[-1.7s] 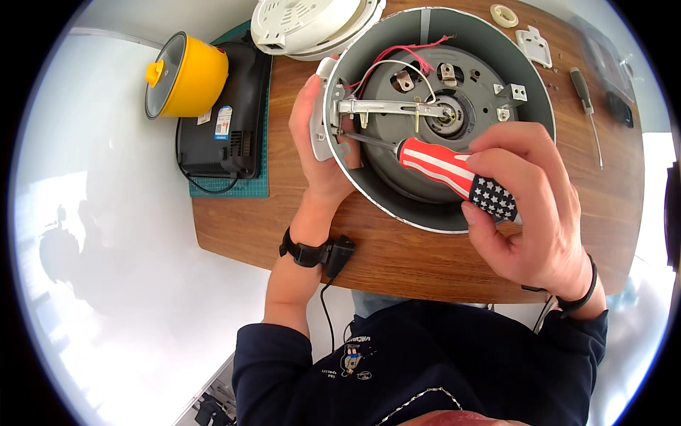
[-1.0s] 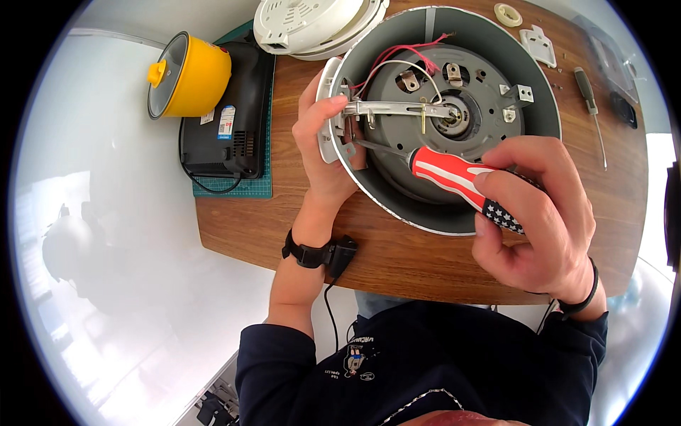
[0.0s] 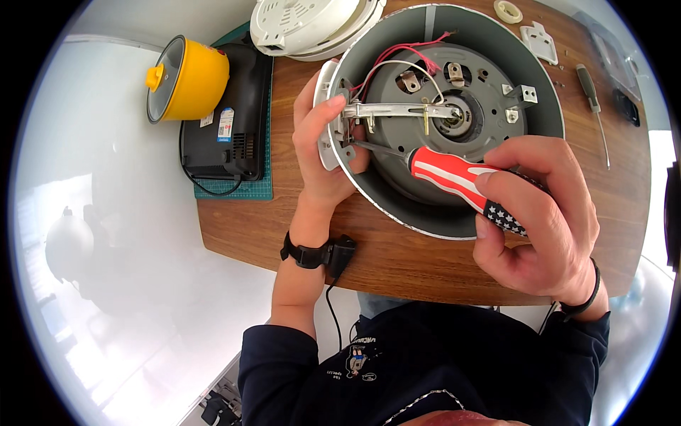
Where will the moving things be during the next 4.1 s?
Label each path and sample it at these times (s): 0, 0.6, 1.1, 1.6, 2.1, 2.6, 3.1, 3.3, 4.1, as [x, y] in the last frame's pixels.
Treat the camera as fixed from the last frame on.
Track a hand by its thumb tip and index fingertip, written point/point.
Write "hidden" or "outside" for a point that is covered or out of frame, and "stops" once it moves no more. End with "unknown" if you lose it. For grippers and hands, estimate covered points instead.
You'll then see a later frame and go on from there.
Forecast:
stars-and-stripes screwdriver: [451, 174] [450, 174] [451, 174] [455, 175] [464, 176] [480, 179] [551, 184] [577, 169] [573, 115]
small silver screw: [349, 141] [355, 137] [354, 137] [353, 136] [354, 138] [361, 141] [407, 129] [441, 95] [444, 28]
left hand: [356, 124]/[344, 98] [363, 128]/[344, 97] [367, 143]/[341, 101] [366, 143]/[338, 99] [369, 144]/[341, 99] [373, 148]/[339, 101] [382, 152]/[338, 98] [375, 153]/[328, 95] [369, 149]/[315, 87]
right hand: [499, 202]/[490, 174] [497, 201]/[488, 181] [498, 200]/[488, 179] [503, 201]/[497, 178] [508, 205]/[511, 176] [519, 205]/[523, 177] [584, 230]/[596, 182] [611, 217]/[611, 164] [607, 150]/[602, 117]

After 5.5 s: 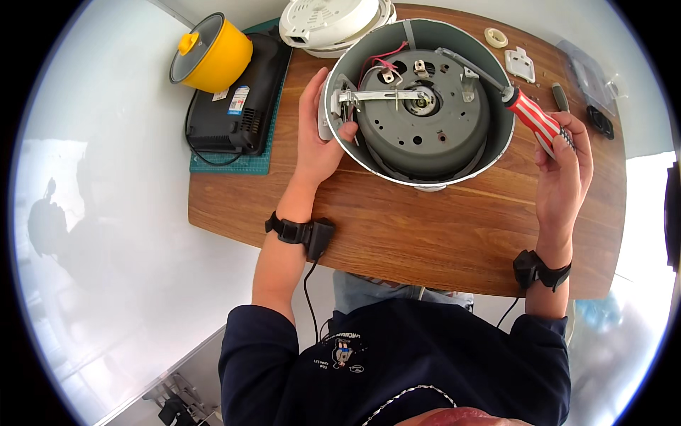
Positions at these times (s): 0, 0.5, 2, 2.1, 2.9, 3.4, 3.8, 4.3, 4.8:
rice cooker body: [419, 104] [416, 102] [439, 114] stops
stars-and-stripes screwdriver: [530, 113] [530, 114] [518, 80] [520, 81] hidden [646, 117] [548, 81] [528, 73] [546, 78]
small silver screw: [438, 50] [439, 52] [307, 18] [310, 18] [245, 32] [406, 43] [504, 83] [486, 77] [518, 90]
left hand: [361, 125]/[322, 70] [328, 112]/[321, 66] [276, 35]/outside [276, 36]/outside [223, 47]/[239, 20] [539, 163]/[551, 148] [488, 88]/[506, 81] [491, 102]/[503, 72] [462, 68]/[485, 39]
right hand: [557, 136]/[551, 116] [560, 138]/[552, 117] [567, 116]/[557, 76] [571, 118]/[557, 77] unknown

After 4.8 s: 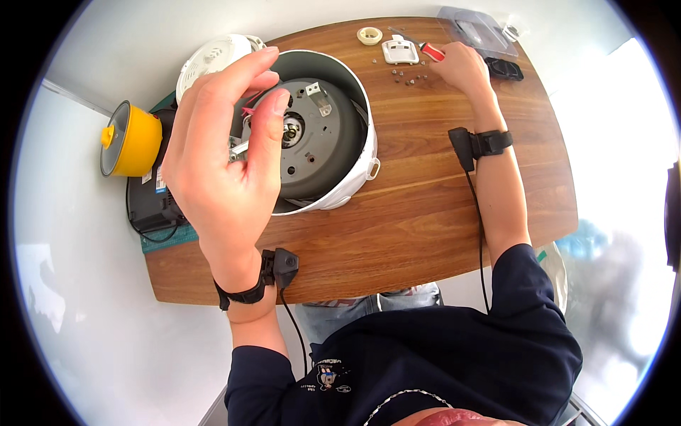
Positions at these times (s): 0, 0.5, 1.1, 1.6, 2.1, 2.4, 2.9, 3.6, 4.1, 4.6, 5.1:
stars-and-stripes screwdriver: [432, 51] [426, 55] [408, 45] [368, 49] [376, 2] [350, 20] [317, 65] [320, 65] [314, 67] [313, 70] [278, 78]
small silver screw: [389, 76] [419, 75] [419, 75] hidden hidden hidden hidden hidden hidden hidden hidden
small silver screw: hidden hidden hidden hidden hidden [290, 74] [137, 87] [157, 81] [155, 85] [156, 80] [117, 101]
left hand: [278, 91]/[275, 58] [284, 92]/[289, 66] [276, 91]/[282, 68] [239, 87]/[239, 62] [295, 91]/[278, 59] [289, 75]/[269, 61] [129, 104]/[142, 75] [146, 100]/[159, 73] [142, 109]/[158, 75] [147, 101]/[160, 68] [115, 120]/[127, 84]
right hand: [436, 65]/[441, 62] [430, 68]/[434, 67] [408, 56]/[410, 54] [375, 55]/[379, 50] [321, 29]/[340, 18] [295, 51]/[309, 40] [281, 104]/[298, 53] [281, 100]/[298, 50] [279, 98]/[293, 53] [275, 104]/[294, 56] [304, 105]/[290, 37]

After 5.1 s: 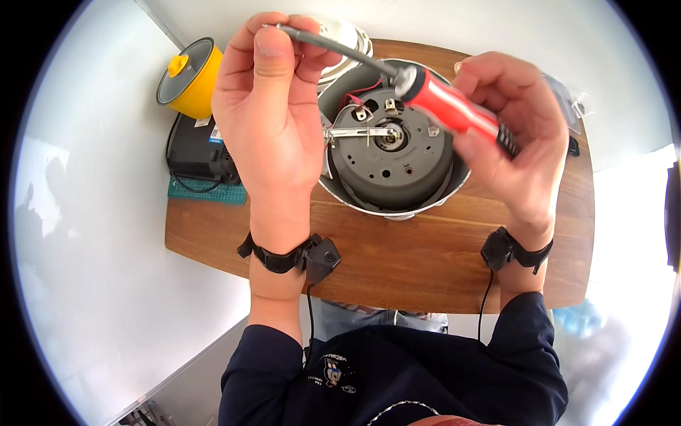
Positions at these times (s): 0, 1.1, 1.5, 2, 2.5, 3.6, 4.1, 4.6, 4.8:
stars-and-stripes screwdriver: [442, 100] [455, 98] [462, 129] [428, 153] [410, 158] [410, 159] [418, 157] [442, 151] [450, 144]
small silver screw: [272, 27] [305, 54] [336, 126] [334, 157] [330, 154] [341, 153] [350, 151] [349, 147] [347, 137]
left hand: [262, 44]/[286, 16] [266, 107]/[261, 80] [319, 176]/[294, 122] [326, 166]/[308, 122] [323, 172]/[304, 132] [328, 173]/[307, 130] stops
right hand: [457, 136]/[463, 71] [471, 118]/[467, 85] [478, 139]/[473, 115] [453, 164]/[445, 144] [435, 163]/[426, 147] [433, 163]/[422, 149] [442, 162]/[433, 148] [474, 163]/[461, 139] [486, 161]/[474, 134]

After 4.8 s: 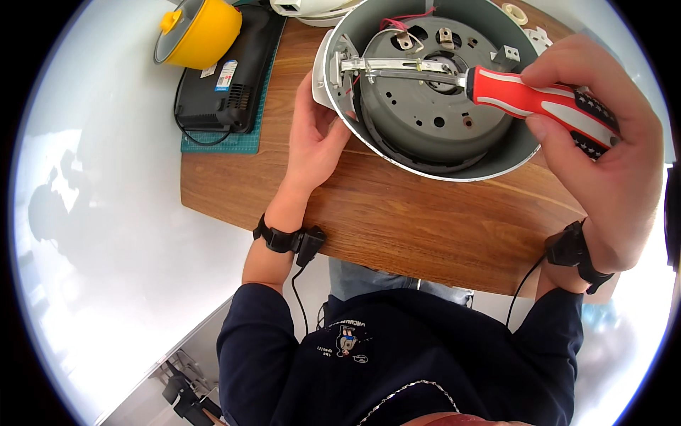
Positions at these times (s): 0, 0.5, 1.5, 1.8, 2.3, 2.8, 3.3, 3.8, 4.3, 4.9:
stars-and-stripes screwdriver: [509, 94] [516, 78] [533, 53] [552, 50] [563, 56] [558, 57] [533, 59] [513, 55] [537, 50] [502, 102]
small silver screw: [364, 73] [348, 67] [348, 14] outside outside [364, 3] [285, 12] [260, 25] [355, 4] [366, 101]
left hand: [352, 114]/[327, 67] [307, 107]/[262, 62] [353, 31]/[333, 0] [343, 9]/outside [349, 8]/outside [352, 13]/outside [299, 24]/outside [368, 59]/outside [328, 141]/[321, 28] [359, 131]/[328, 34]
right hand: [553, 126]/[543, 86] [557, 102]/[552, 70] [562, 82]/[557, 47] [584, 85]/[576, 43] [594, 91]/[590, 46] [591, 89]/[590, 51] [583, 105]/[536, 43] [531, 100]/[515, 28] [554, 79]/[540, 30] [517, 130]/[508, 89]

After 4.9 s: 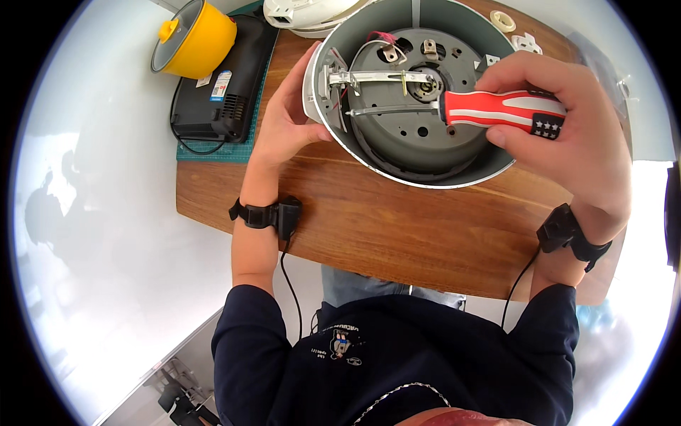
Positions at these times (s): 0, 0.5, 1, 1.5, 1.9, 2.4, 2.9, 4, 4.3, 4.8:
rice cooker body: [421, 89] [416, 93] [413, 95] [411, 96] [414, 100] [414, 105] [414, 109] [414, 107] [416, 108] [420, 109]
stars-and-stripes screwdriver: [481, 109] [461, 110] [453, 113] [442, 112] [442, 110] hidden hidden hidden hidden hidden
small silver screw: [350, 113] [347, 108] [343, 108] [335, 108] [337, 105] hidden hidden hidden hidden hidden
left hand: [347, 142]/[317, 47] [347, 157]/[309, 41] [350, 154]/[308, 41] [354, 137]/[306, 44] [357, 130]/[302, 38] unknown
right hand: [497, 135]/[487, 96] [485, 129]/[473, 90] [476, 132]/[466, 94] [468, 132]/[455, 94] [466, 130]/[455, 91] unknown

